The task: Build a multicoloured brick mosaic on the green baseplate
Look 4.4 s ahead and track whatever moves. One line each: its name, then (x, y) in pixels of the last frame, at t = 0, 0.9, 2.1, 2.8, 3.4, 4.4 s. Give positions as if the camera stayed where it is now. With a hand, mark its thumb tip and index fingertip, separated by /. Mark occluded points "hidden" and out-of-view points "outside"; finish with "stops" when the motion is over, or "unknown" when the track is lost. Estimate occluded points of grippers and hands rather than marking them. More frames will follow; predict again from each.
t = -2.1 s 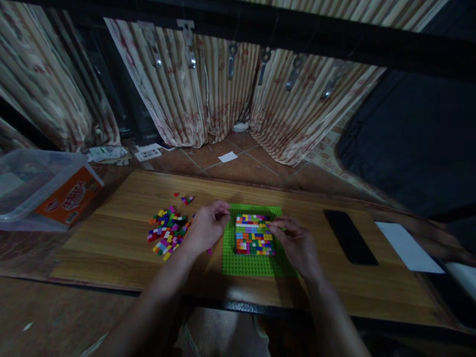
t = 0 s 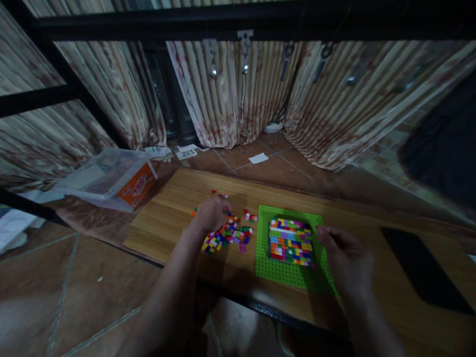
small magenta brick: (242, 248) (243, 246) (287, 234) hidden hidden hidden
left hand: (223, 215)/(232, 214) (239, 247)/(247, 253) (296, 231)/(299, 236) (299, 235)/(300, 229) (296, 235)/(302, 226) (251, 206)/(257, 195)
right hand: (318, 231)/(319, 231) (317, 230)/(316, 230) (319, 230)/(312, 230) (317, 231)/(310, 230) (307, 233)/(307, 222) (315, 236)/(317, 215)

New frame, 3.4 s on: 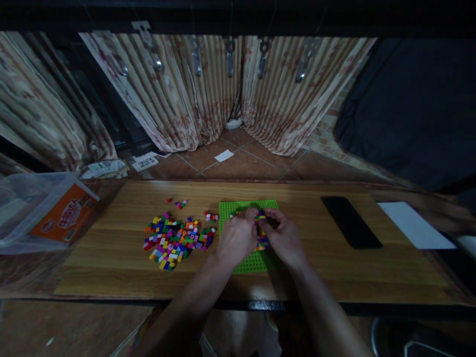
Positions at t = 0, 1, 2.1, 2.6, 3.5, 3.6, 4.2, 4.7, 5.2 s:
small white brick: hidden hidden hidden hidden hidden hidden hidden (237, 218) (251, 221)
left hand: (252, 226)/(257, 216) (206, 208)/(212, 196) (200, 242)/(205, 241) (201, 236)/(210, 232) (204, 236)/(210, 237) (203, 235)/(209, 238) (213, 231)/(212, 234) (237, 221)/(241, 222) (253, 219)/(256, 222)
right hand: (261, 221)/(262, 211) (266, 223)/(267, 203) (247, 252)/(248, 215) (244, 246)/(248, 213) (246, 242)/(248, 215) (246, 242)/(248, 215) (246, 242)/(248, 214) (266, 218)/(268, 210) (267, 219)/(266, 210)

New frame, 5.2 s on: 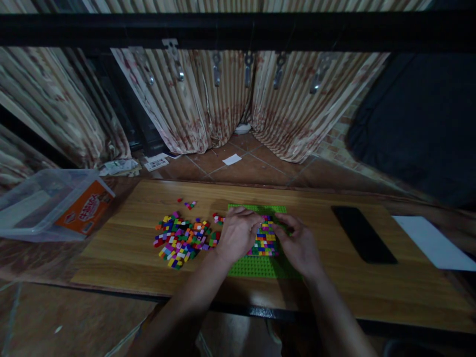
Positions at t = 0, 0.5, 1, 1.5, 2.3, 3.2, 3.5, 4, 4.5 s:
left hand: (260, 223)/(264, 227) (261, 224)/(264, 226) (262, 222)/(263, 224) (259, 219)/(259, 221) (259, 220)/(257, 219) (258, 218)/(255, 220) (258, 218)/(256, 220) (258, 217)/(256, 216) (194, 210)/(200, 207)
right hand: (274, 224)/(274, 216) (274, 225)/(273, 216) (272, 225)/(272, 217) (271, 224)/(271, 217) (266, 220)/(267, 213) (262, 218)/(266, 213) (262, 218)/(266, 213) (264, 216)/(265, 214) (271, 216)/(270, 217)

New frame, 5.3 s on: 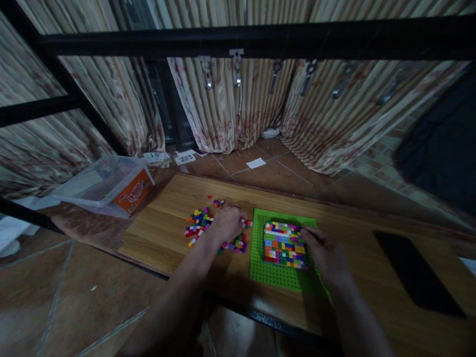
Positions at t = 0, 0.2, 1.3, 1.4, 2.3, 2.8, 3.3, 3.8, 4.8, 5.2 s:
left hand: (240, 222)/(246, 223) (241, 217)/(245, 220) (288, 234)/(294, 223) (288, 235)/(295, 222) (286, 234)/(296, 223) (285, 231)/(293, 219) (241, 225)/(247, 222) (250, 224)/(252, 226) (294, 238)/(291, 243) (292, 235)/(290, 239)

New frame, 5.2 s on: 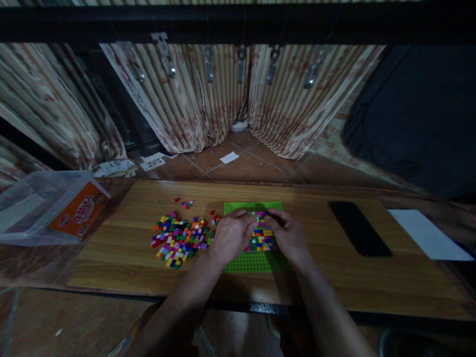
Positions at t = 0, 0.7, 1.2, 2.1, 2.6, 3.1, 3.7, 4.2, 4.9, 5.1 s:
left hand: (257, 223)/(257, 227) (257, 222)/(259, 227) (253, 224)/(256, 226) (253, 227)/(255, 229) (255, 226)/(256, 228) (255, 226)/(256, 230) (211, 245)/(215, 243) (209, 236)/(218, 233) (250, 228)/(251, 223) (256, 228)/(254, 223)
right hand: (267, 217)/(267, 210) (260, 223)/(255, 221) (261, 225)/(257, 226) (261, 221)/(263, 209) (261, 222)/(263, 209) (262, 222)/(263, 209) (267, 216)/(270, 210) (266, 217)/(267, 211) (251, 224)/(250, 217) (255, 223)/(254, 220)

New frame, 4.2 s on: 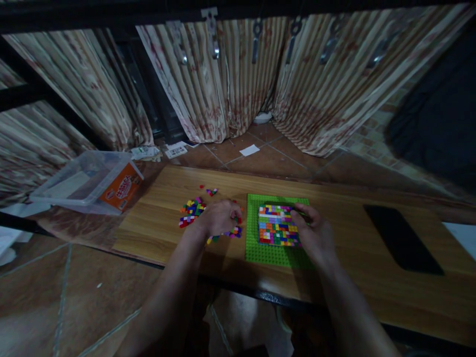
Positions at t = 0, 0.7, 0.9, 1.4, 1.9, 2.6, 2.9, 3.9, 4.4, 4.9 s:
small dark green brick: hidden (274, 212) (280, 213) (291, 212) hidden hidden hidden hidden hidden hidden
left hand: (232, 223)/(240, 221) (277, 220)/(279, 215) (286, 220)/(282, 215) (276, 208)/(274, 204) (268, 215)/(271, 213) (280, 230)/(283, 218) (282, 231)/(284, 220) (280, 229)/(281, 217) (283, 233)/(283, 215) (282, 233)/(284, 217)
right hand: (293, 211)/(293, 206) (280, 215)/(278, 209) (284, 215)/(282, 212) (296, 212)/(294, 203) (293, 214)/(291, 206) (281, 216)/(277, 207) (284, 215)/(280, 207) (285, 215)/(279, 214) (287, 216)/(284, 216) (286, 217)/(286, 209)

